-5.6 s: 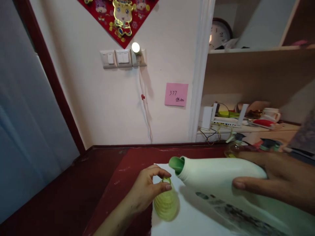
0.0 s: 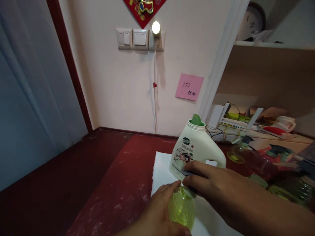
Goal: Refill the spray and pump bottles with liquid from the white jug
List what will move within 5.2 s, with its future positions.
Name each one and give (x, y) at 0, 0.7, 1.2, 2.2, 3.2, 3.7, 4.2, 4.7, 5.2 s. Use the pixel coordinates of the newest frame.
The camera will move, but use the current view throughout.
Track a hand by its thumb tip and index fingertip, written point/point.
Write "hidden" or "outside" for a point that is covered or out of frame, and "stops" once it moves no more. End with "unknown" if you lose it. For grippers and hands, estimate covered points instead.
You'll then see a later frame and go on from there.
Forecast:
gray and pale green spray trigger head: (190, 184) (186, 180) (188, 187) (200, 187) (204, 192) (204, 193) (201, 188) (199, 191) (190, 189)
left hand: outside/(181, 182) outside/(183, 182) (192, 211)/(183, 177) (193, 196)/(191, 189) (195, 219)/(188, 186) (192, 213)/(187, 185) (191, 216)/(187, 184) (189, 214)/(189, 186) (189, 206)/(187, 186)
right hand: (206, 190)/(186, 190) (199, 201)/(185, 193) (203, 201)/(181, 185) (192, 201)/(178, 171) (186, 201)/(191, 194) (192, 198)/(188, 186) (201, 199)/(196, 176) (189, 203)/(191, 196) (191, 192)/(184, 188)

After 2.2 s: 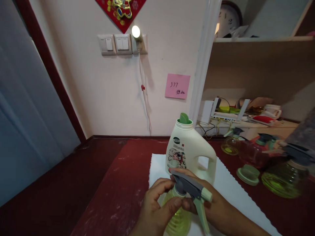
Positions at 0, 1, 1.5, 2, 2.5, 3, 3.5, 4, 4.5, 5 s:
yellow-green ribbed bottle: (177, 216) (175, 211) (175, 212) (176, 212) (175, 210) (172, 210) (178, 211) (181, 212) (177, 210) (177, 209)
gray and pale green spray trigger head: (190, 187) (195, 192) (196, 192) (195, 187) (192, 190) (182, 190) (178, 184) (179, 187) (172, 174) (179, 178)
left hand: (184, 197)/(184, 190) (189, 220)/(182, 186) (185, 214)/(180, 186) (185, 217)/(180, 184) (183, 215)/(181, 186) (181, 208)/(180, 187) (179, 201)/(176, 187) (183, 201)/(178, 186) (177, 204)/(168, 184) (178, 205)/(172, 186)
right hand: (181, 203)/(169, 173) (178, 203)/(184, 194) (184, 199)/(181, 186) (194, 198)/(189, 174) (182, 204)/(185, 197) (182, 193)/(176, 190) (183, 198)/(177, 179) (185, 195)/(164, 176) (174, 194)/(165, 164) (191, 165)/(174, 163)

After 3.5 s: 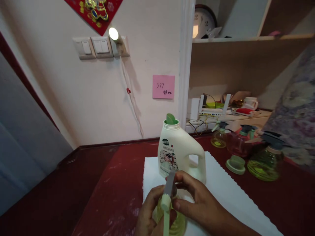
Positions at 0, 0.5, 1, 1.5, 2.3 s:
gray and pale green spray trigger head: (169, 189) (169, 192) (163, 179) (171, 181) (163, 192)
left hand: (172, 206)/(169, 191) (174, 206)/(170, 191) (170, 210)/(161, 190) (171, 211)/(165, 191) (172, 215)/(168, 192)
right hand: (174, 203)/(169, 183) (176, 200)/(153, 183) (166, 201)/(156, 169) (178, 169)/(162, 169) (167, 200)/(166, 195)

